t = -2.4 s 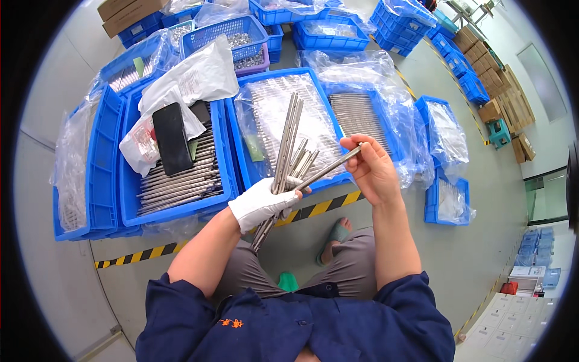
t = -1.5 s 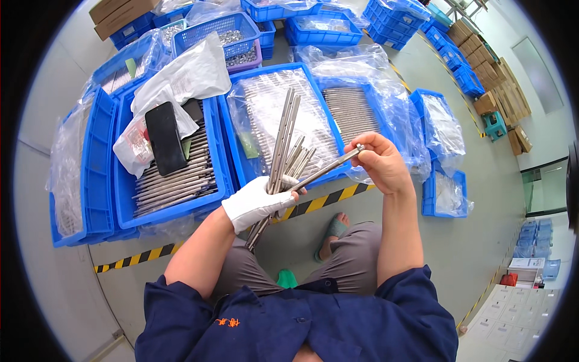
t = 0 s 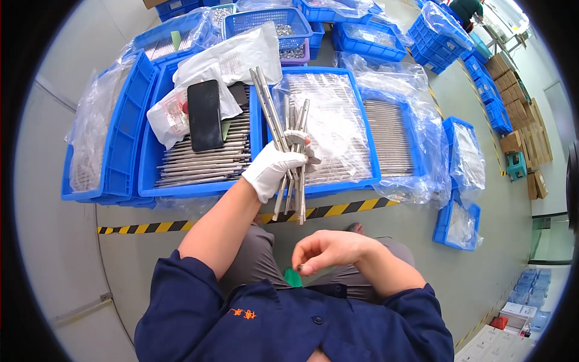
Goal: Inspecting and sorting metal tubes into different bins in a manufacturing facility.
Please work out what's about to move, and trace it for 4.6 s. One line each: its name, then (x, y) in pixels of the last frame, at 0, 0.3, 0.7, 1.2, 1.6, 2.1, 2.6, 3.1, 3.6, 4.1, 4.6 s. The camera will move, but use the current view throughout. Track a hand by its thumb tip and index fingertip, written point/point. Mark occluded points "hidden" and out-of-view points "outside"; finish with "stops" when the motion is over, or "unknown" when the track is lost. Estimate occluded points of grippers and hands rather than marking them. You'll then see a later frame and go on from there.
bundle of metal tubes: (288, 149) (315, 176) (332, 193) (333, 194) (332, 195) (331, 194) (327, 194) (327, 194) (317, 186) (311, 181) (298, 162)
small metal nut: (299, 267) (376, 154) (381, 140) (381, 147) (375, 156) (376, 160) (371, 162) (367, 165) hidden hidden hidden
left hand: (307, 158)/(307, 141) (330, 199)/(329, 198) (339, 216)/(331, 221) (346, 213)/(335, 222) (341, 212)/(331, 220) (337, 217)/(328, 217) (338, 213)/(327, 213) (335, 213)/(325, 211) (332, 202)/(325, 200) (331, 184)/(328, 187) (314, 171)/(316, 155)
right hand: (304, 274)/(297, 271) (377, 156)/(371, 153) (383, 144)/(379, 137) (384, 149)/(380, 145) (381, 158)/(375, 156) (382, 160)/(378, 157) (376, 159)/(373, 156) (373, 162)/(368, 159) (330, 186)/(325, 181) (365, 160)/(358, 162) (320, 195)/(307, 202)

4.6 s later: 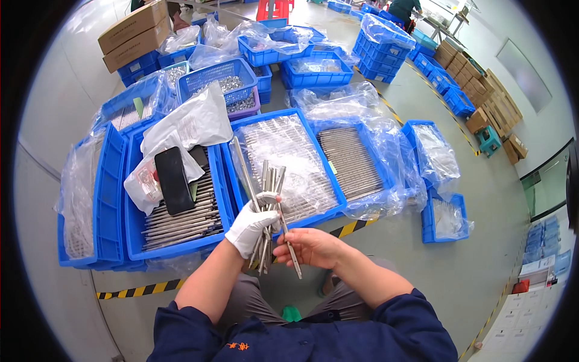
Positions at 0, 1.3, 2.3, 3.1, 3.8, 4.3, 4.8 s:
bundle of metal tubes: (262, 208) (304, 244) (301, 244) (271, 219) (254, 214) (261, 225) (328, 250)
left hand: (278, 214)/(278, 198) (308, 265)/(319, 258) (305, 258)/(313, 252) (283, 201)/(289, 199) (258, 192)/(260, 193) (280, 224)/(273, 216) (330, 280)/(322, 265)
right hand: (288, 234)/(279, 242) (347, 174)/(336, 166) (314, 212)/(307, 211) (302, 211)/(289, 219) (305, 292)/(299, 292) (314, 232)/(294, 235) (315, 249)/(291, 246)

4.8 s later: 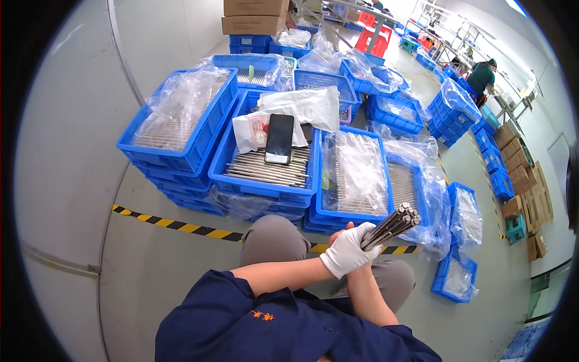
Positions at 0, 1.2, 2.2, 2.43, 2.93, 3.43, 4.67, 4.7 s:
bundle of metal tubes: (385, 229) (242, 56) (227, 80) (228, 83) (223, 83) hidden hidden hidden
green paper tag: (251, 71) (251, 71) (251, 71) (251, 71) (251, 71) (252, 72) (239, 83) (239, 82)
left hand: (382, 248)/(381, 233) (253, 56)/(247, 62) (228, 85)/(221, 84) (235, 87)/(225, 83) (231, 85)/(223, 83) (243, 85)/(239, 84) (227, 101)/(226, 104) (228, 101)/(225, 104)
right hand: (367, 234)/(351, 225) (325, 154)/(321, 156) (335, 179)/(333, 188) (335, 181)/(334, 190) (336, 181)/(335, 191) (336, 181)/(335, 191) (333, 178)/(331, 188) (333, 179)/(331, 188)

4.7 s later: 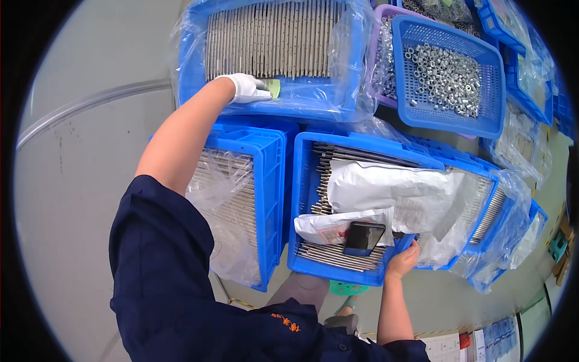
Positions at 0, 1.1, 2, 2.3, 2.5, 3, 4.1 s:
bundle of metal tubes: hidden hidden (470, 233) (470, 233) (470, 230) (474, 225) (482, 242)
left hand: (267, 97)/(264, 87) (447, 306)/(466, 302) (456, 231)/(469, 213) (459, 225)/(469, 211) (458, 228)/(466, 214) (460, 222)/(460, 216) (471, 238)/(473, 230)
right hand: (413, 245)/(411, 240) (400, 229)/(395, 225) (440, 305)/(442, 302) (447, 310)/(449, 308) (446, 311)/(448, 308) (446, 311)/(447, 308) (433, 309)/(431, 307)

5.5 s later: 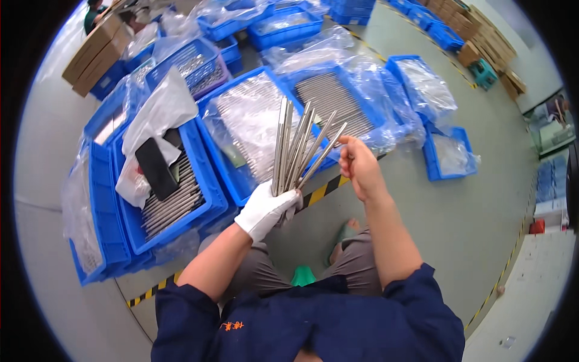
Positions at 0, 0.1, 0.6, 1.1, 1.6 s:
bundle of metal tubes: (294, 154) (284, 152) (280, 157) (279, 160) (271, 153)
left hand: (298, 193)/(299, 193) (290, 194)/(293, 189) (289, 194)/(291, 188) (295, 196)/(298, 190) (279, 197)/(283, 190)
right hand: (350, 143)/(338, 142) (325, 166)/(315, 161) (353, 132)/(342, 122) (346, 132)/(342, 119) (354, 152)/(347, 140)

